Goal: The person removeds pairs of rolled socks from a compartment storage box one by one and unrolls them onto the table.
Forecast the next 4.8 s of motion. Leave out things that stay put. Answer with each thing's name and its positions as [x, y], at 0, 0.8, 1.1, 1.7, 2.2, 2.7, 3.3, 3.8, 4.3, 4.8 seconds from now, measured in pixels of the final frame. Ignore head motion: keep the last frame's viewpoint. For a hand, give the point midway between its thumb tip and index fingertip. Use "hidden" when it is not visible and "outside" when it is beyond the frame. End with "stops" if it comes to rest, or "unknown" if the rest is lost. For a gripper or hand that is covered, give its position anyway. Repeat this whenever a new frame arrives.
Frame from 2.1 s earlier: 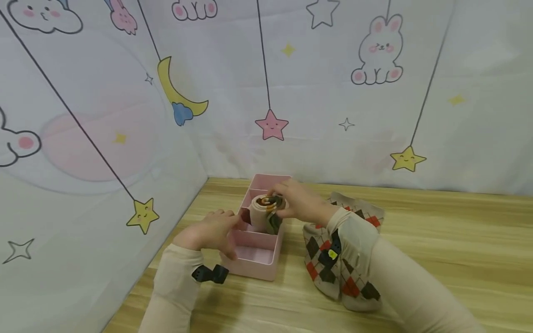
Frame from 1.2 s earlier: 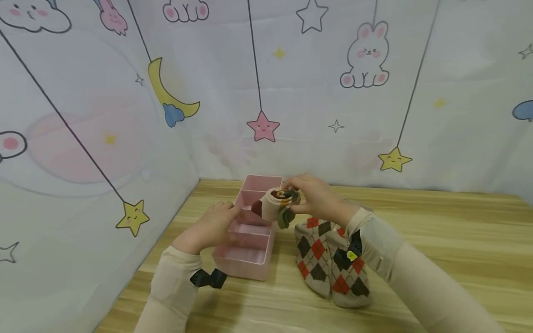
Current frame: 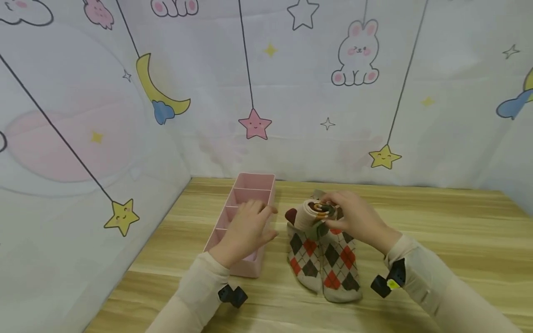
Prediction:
cream striped sock with green toe: [312, 214] [339, 228] [351, 234] [369, 243] [376, 249] [385, 253] [386, 256] [389, 260] stops
left hand: [273, 222] [298, 229] [310, 233] [331, 240] [354, 246] [362, 245] [366, 246] [368, 246] [369, 249] [369, 268]
right hand: [317, 212] [344, 225] [357, 231] [377, 243] [384, 250] [390, 255] [393, 257] [389, 248] [385, 250] [391, 250]

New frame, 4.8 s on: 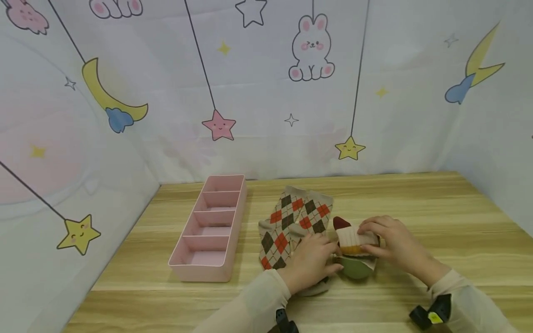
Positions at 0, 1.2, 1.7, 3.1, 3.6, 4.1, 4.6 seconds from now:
left hand: [335, 259] [332, 275] [336, 278] stops
right hand: [354, 239] [352, 245] [350, 247] [352, 222] [355, 218] [351, 221] [352, 222]

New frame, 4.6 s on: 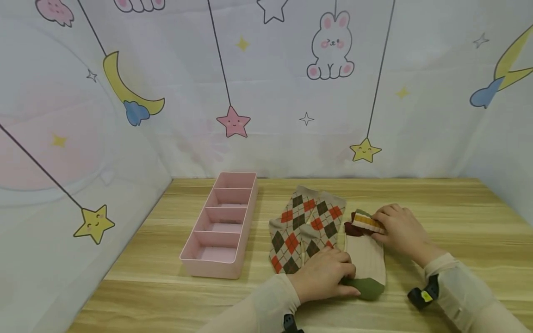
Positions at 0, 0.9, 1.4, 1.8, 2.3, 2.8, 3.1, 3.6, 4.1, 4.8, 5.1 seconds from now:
right hand: [366, 226] [363, 215] [362, 211] [363, 209] [366, 210] [361, 209] [362, 211] [366, 205] [365, 207] [367, 200] [368, 195]

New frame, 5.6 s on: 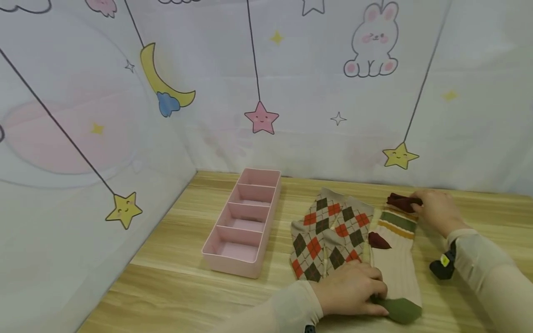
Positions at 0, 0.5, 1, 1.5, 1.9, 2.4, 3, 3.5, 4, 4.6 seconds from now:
cream striped sock with green toe: [393, 254] [393, 252] [393, 252] [393, 252] [393, 252] [393, 249] [396, 246] [417, 255] [428, 261] [432, 262]
left hand: [378, 305] [378, 305] [378, 304] [379, 303] [380, 303] [382, 298] [386, 289] [415, 307] [432, 317] [433, 323]
right hand: [403, 202] [401, 202] [403, 202] [400, 197] [391, 200] [392, 197] [399, 191] [412, 192] [418, 198] [425, 203]

